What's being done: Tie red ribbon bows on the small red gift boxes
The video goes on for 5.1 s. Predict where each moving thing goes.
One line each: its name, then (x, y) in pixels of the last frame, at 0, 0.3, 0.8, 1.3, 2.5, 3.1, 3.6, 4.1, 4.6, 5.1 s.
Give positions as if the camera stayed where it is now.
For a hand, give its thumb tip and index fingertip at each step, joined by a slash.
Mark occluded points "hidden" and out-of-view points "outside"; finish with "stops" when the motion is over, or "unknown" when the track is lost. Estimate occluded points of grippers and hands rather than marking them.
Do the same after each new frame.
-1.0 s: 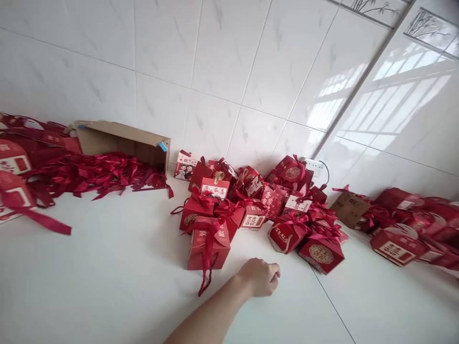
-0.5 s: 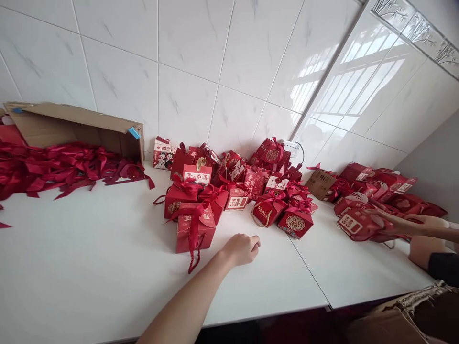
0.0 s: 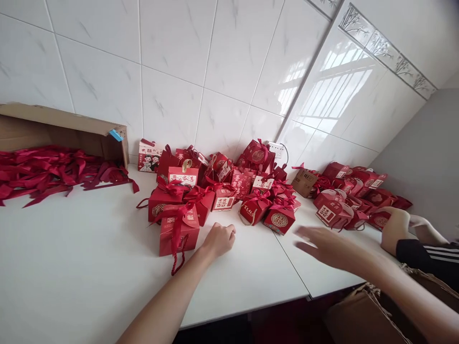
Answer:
red gift box with gold emblem and ribbon bow: (202, 204) (202, 204) (202, 204) (252, 219) (239, 233) (240, 230) (240, 229) (238, 229) (243, 208) (244, 210)
left hand: (231, 234)/(235, 237) (227, 234)/(229, 238) (224, 233)/(227, 237) (221, 216)/(223, 223) (230, 209)/(226, 209) (229, 206)/(222, 218) (226, 209)/(219, 220) (225, 204)/(223, 218) (240, 220)/(239, 225) (250, 228)/(246, 229)
right hand: (277, 234)/(275, 230) (198, 218)/(200, 188) (206, 210)/(205, 176) (261, 227)/(252, 188) (251, 210)/(251, 219) (253, 208)/(254, 219) (252, 210)/(254, 219) (251, 227)/(245, 208) (243, 228)/(256, 196) (243, 228)/(259, 196)

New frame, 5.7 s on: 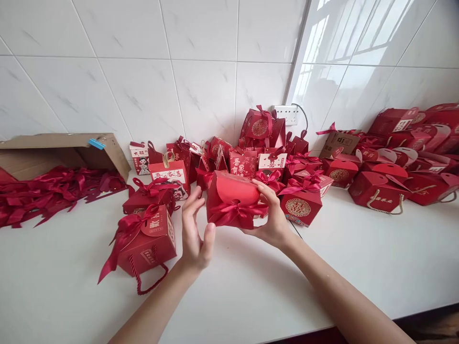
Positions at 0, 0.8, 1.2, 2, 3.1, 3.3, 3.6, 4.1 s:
red gift box with gold emblem and ribbon bow: (233, 201) (236, 208) (234, 218) (237, 220) (229, 214) stops
left hand: (211, 222)/(205, 201) (215, 205)/(211, 198) (218, 206)/(217, 200) (227, 216)/(220, 197) (214, 218)/(207, 228) (216, 214)/(209, 229) (212, 209)/(203, 226) (210, 206)/(202, 223)
right hand: (239, 223)/(257, 186) (254, 198)/(252, 193) (250, 195)/(260, 213) (246, 197)/(251, 211) (241, 209)/(251, 216) (241, 211)/(253, 217) (242, 206)/(252, 216) (240, 239)/(238, 192)

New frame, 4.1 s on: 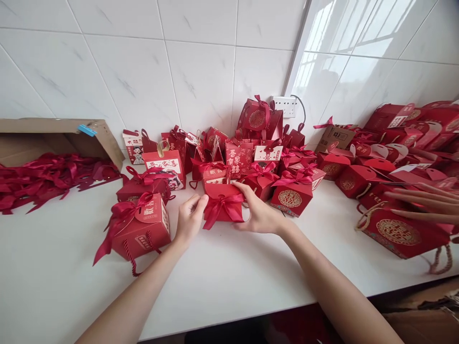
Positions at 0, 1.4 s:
red gift box with gold emblem and ribbon bow: (223, 204) (281, 222)
right hand: (232, 227)/(232, 182) (283, 271)/(322, 212)

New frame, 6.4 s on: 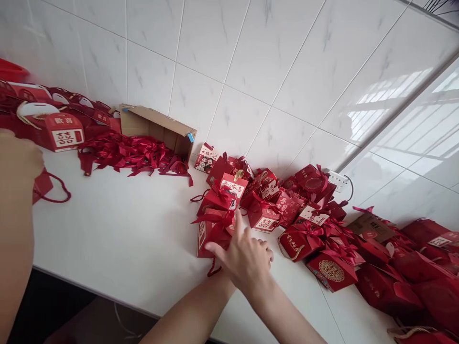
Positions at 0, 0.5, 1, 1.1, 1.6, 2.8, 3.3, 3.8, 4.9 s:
red gift box with lettering, cord handle and bow: (214, 233) (293, 222) (269, 243) (270, 242) (270, 234) (288, 243) (289, 241) (285, 240) (284, 238)
right hand: (213, 241)/(236, 215) (288, 245)/(317, 213) (285, 260)/(290, 225) (286, 260)/(289, 224) (301, 243)/(290, 225) (288, 269)/(290, 246) (306, 237)/(305, 252) (306, 236)/(293, 242) (299, 237)/(301, 253)

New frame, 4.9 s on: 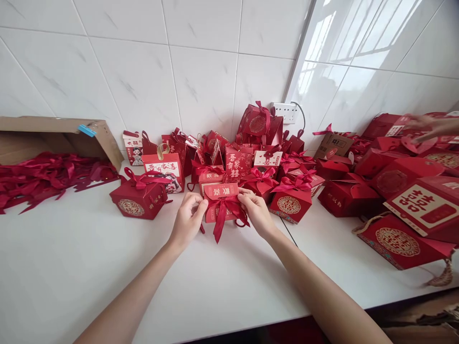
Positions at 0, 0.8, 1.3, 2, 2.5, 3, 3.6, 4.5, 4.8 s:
red gift box with lettering, cord handle and bow: (221, 203) (219, 203) (216, 206) (214, 207) (215, 208) (212, 206) (214, 208) stops
left hand: (206, 200)/(203, 209) (205, 201)/(201, 208) (202, 203)/(195, 195) (211, 204)/(210, 207) (210, 204)/(209, 206) (209, 203)/(208, 206) (216, 207)/(211, 207) (199, 200)/(197, 208) (198, 199)/(197, 209)
right hand: (237, 195)/(245, 210) (236, 195)/(238, 212) (234, 194)/(232, 210) (235, 206)/(237, 218) (206, 237)/(212, 253) (197, 242)/(208, 259) (228, 201)/(236, 210) (231, 198)/(239, 209) (232, 197)/(239, 210)

